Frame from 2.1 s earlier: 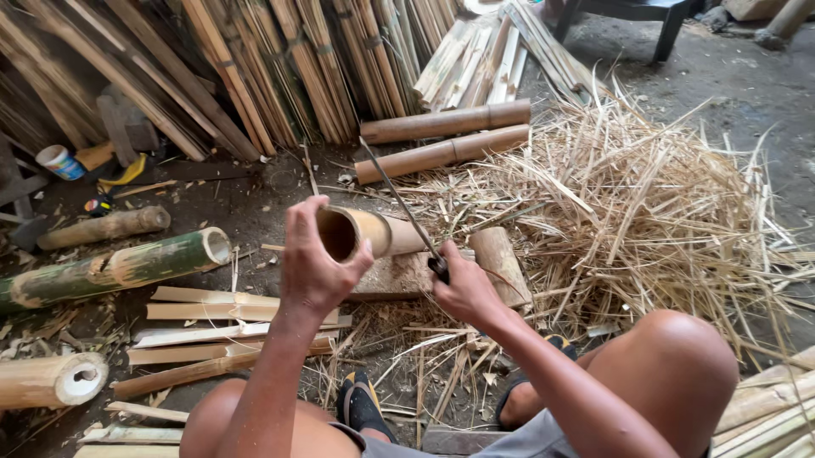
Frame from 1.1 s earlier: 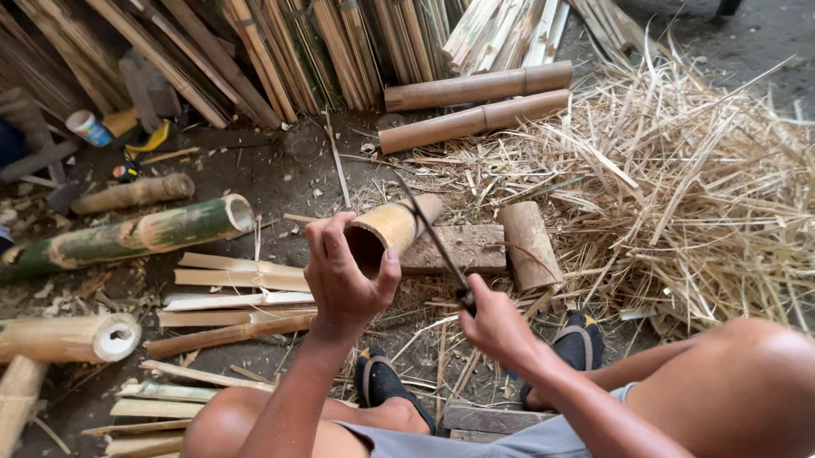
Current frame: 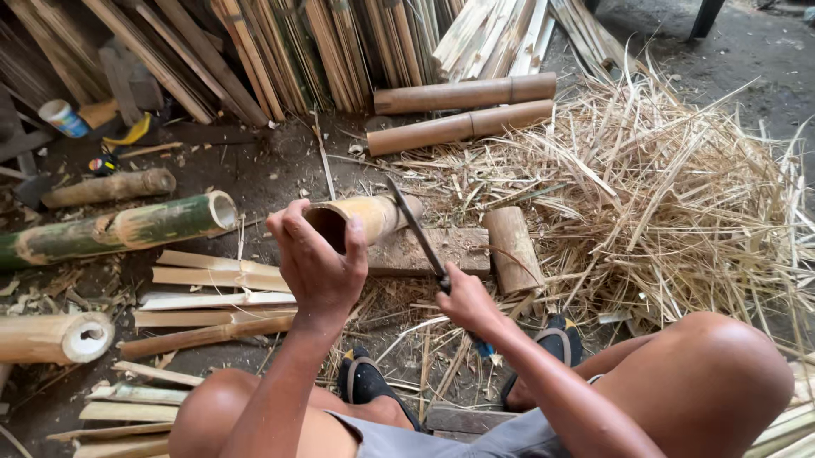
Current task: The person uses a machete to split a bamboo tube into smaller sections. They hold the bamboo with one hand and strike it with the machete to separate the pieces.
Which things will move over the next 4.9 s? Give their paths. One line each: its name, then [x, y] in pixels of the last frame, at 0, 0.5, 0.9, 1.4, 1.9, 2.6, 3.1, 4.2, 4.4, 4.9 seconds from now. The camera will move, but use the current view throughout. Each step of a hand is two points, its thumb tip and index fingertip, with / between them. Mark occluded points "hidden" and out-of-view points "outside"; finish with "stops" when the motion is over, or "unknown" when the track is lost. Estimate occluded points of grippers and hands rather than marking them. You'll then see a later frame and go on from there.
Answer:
dark-bladed machete: [420, 237] [419, 236] [399, 236] [387, 235] [405, 231] [417, 245] [406, 236] [418, 248] [411, 256] [417, 248]
left hand: [352, 218]/[308, 200] [371, 234]/[323, 203] [356, 222]/[311, 204] [348, 214]/[303, 200] [352, 220]/[304, 201] [356, 212]/[304, 204] [370, 245]/[336, 218] [348, 242]/[316, 230] [346, 245]/[315, 235] [325, 225]/[296, 226]
right hand: [444, 298]/[444, 280] [437, 300]/[436, 281] [428, 307]/[434, 297] [420, 303]/[427, 292] [430, 295]/[433, 284] [437, 306]/[443, 280] [449, 318]/[434, 265] [445, 318]/[435, 267] [437, 321]/[429, 272] [436, 316]/[428, 273]

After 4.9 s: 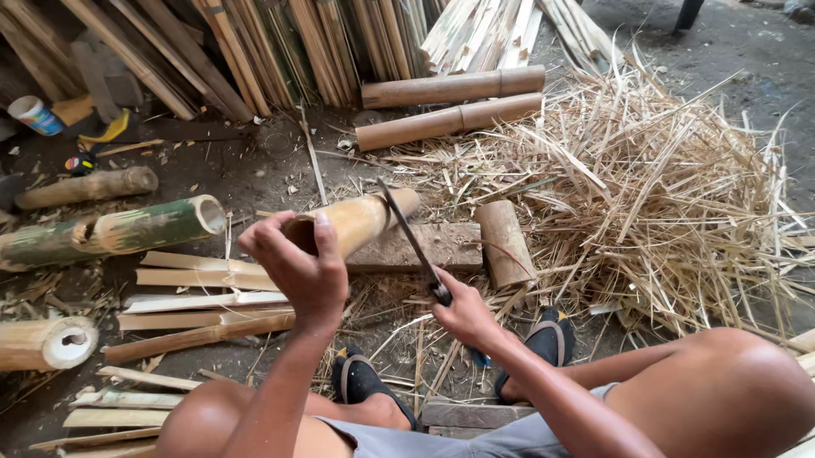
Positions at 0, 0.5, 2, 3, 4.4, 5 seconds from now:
tan hollow bamboo tube: [358, 220] [362, 219] [375, 223] [369, 214] [369, 227] [371, 223]
dark-bladed machete: [414, 243] [432, 252] [428, 238] [405, 253] [416, 242] [410, 272]
left hand: [322, 218]/[293, 219] [332, 217]/[289, 219] [357, 237]/[325, 218] [347, 225]/[310, 226] [357, 250]/[322, 213] [357, 253]/[315, 226]
right hand: [433, 311]/[425, 268] [445, 306]/[446, 265] [448, 302]/[442, 257] [423, 312]/[420, 264] [446, 309]/[437, 266] [429, 323]/[426, 281]

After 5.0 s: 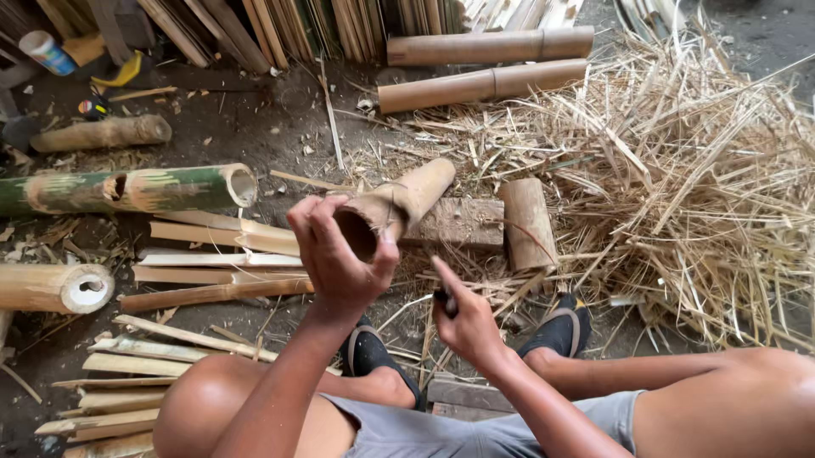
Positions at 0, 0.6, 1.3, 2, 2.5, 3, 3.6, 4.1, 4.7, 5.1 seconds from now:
tan hollow bamboo tube: [396, 205] [396, 200] [413, 213] [401, 196] [400, 206] [400, 199] [395, 198] [403, 202] [409, 195] [409, 208]
dark-bladed machete: [429, 254] [465, 239] [439, 230] [462, 227] [427, 218] [409, 222] [459, 238] [462, 226] [426, 217] [419, 254]
left hand: [380, 236]/[337, 205] [375, 198]/[318, 155] [405, 240]/[372, 199] [384, 227]/[349, 190] [383, 222]/[342, 197] [386, 219]/[342, 192] [382, 204]/[334, 185] [394, 230]/[352, 188] [409, 233]/[359, 188] [383, 234]/[351, 198]
right hand: [445, 309]/[445, 265] [458, 285]/[466, 257] [455, 299]/[461, 295] [466, 288]/[475, 275] [452, 299]/[456, 290] [441, 293]/[450, 282] [457, 286]/[464, 279] [459, 287]/[469, 280] [449, 298]/[454, 289] [446, 308]/[450, 295]

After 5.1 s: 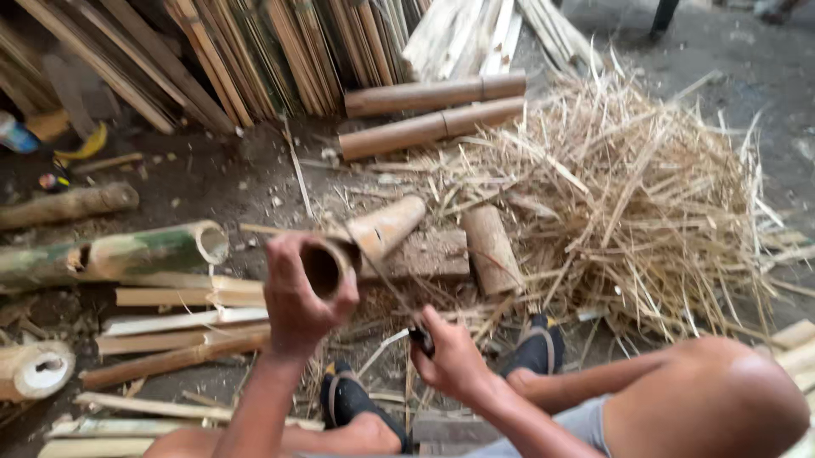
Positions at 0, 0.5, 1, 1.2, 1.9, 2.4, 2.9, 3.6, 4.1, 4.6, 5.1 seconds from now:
tan hollow bamboo tube: [365, 238] [366, 238] [369, 240] [369, 223] [361, 152] [257, 193] [263, 176] [276, 181] [262, 179] [260, 189] [256, 206]
dark-bladed machete: [386, 280] [401, 252] [415, 247] [415, 260] [444, 229] [439, 261] [431, 249] [402, 241] [388, 242] [436, 259] [437, 267]
left hand: [343, 266]/[307, 236] [350, 285]/[320, 245] [354, 283]/[326, 241] [348, 262]/[320, 224] [394, 168]/[352, 141] [266, 172]/[183, 182] [286, 175]/[208, 179] [298, 182]/[216, 189] [272, 176]/[191, 194] [278, 181]/[195, 197] [268, 186]/[197, 207]
right hand: [419, 330]/[422, 317] [428, 327]/[432, 311] [435, 314]/[443, 298] [429, 308]/[435, 293] [445, 284]/[455, 284] [444, 310]/[457, 298] [434, 290]/[443, 281] [432, 301]/[438, 290] [426, 301]/[434, 288] [440, 308]/[449, 296] [442, 311]/[454, 299]

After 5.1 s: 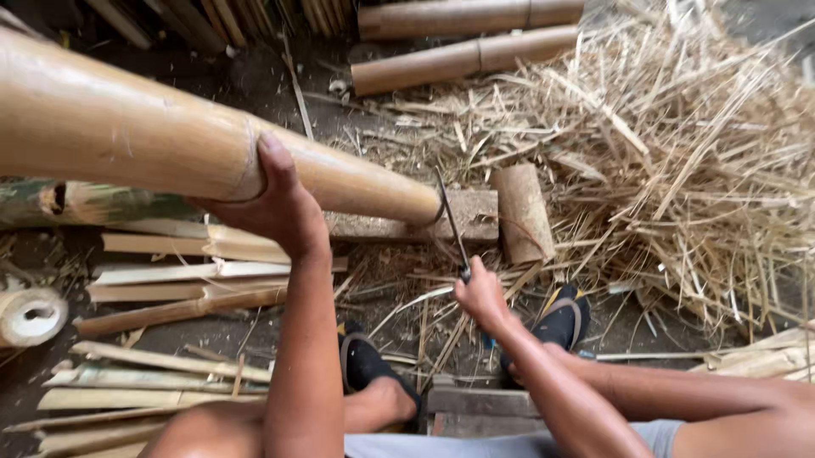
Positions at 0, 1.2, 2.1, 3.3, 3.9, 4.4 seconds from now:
tan hollow bamboo tube: [252, 156] [268, 151] [246, 149] [252, 151] [222, 155] [221, 173]
dark-bladed machete: [453, 226] [423, 223] [437, 237] [419, 231] [445, 225] [434, 234]
left hand: [268, 134]/[176, 152] [241, 181]/[236, 144] [213, 169]/[167, 145] [224, 156]/[174, 141] [184, 154]/[165, 166] [204, 142]/[135, 170]
right hand: [453, 275]/[468, 263] [449, 282]/[453, 262] [448, 279]/[459, 260] [441, 285]/[439, 235] [452, 279]/[453, 240] [441, 289]/[443, 246]

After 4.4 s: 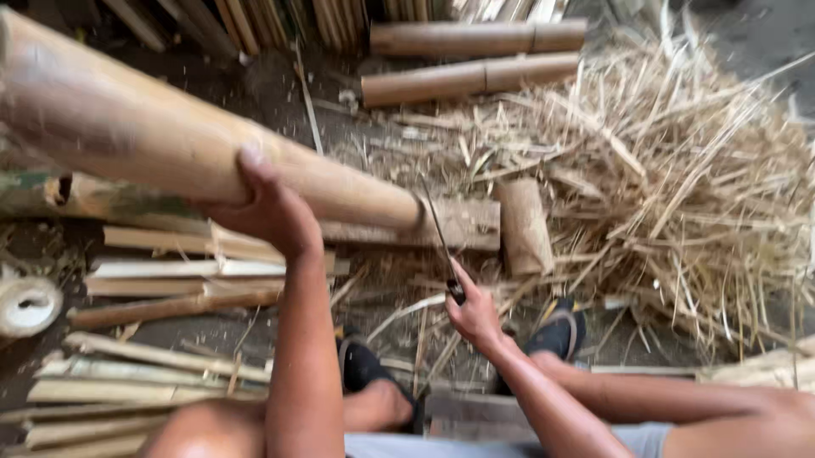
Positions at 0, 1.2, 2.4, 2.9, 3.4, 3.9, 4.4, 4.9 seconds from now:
tan hollow bamboo tube: [248, 165] [268, 111] [255, 148] [262, 155] [284, 140] [262, 156] [246, 148] [243, 161]
dark-bladed machete: [441, 238] [401, 195] [448, 225] [424, 226] [457, 244] [441, 230] [436, 230] [414, 239]
left hand: [237, 134]/[165, 158] [273, 131]/[187, 120] [240, 151]/[209, 151] [261, 149]/[240, 151] [259, 164]/[248, 131] [265, 160]/[200, 149] [251, 157]/[188, 156] [258, 154]/[173, 170]
right hand: [445, 292]/[449, 250] [436, 283]/[435, 236] [457, 281]/[460, 246] [448, 287]/[449, 250] [470, 297]/[470, 253] [460, 288]/[454, 245] [457, 299]/[454, 255] [449, 313]/[441, 268]

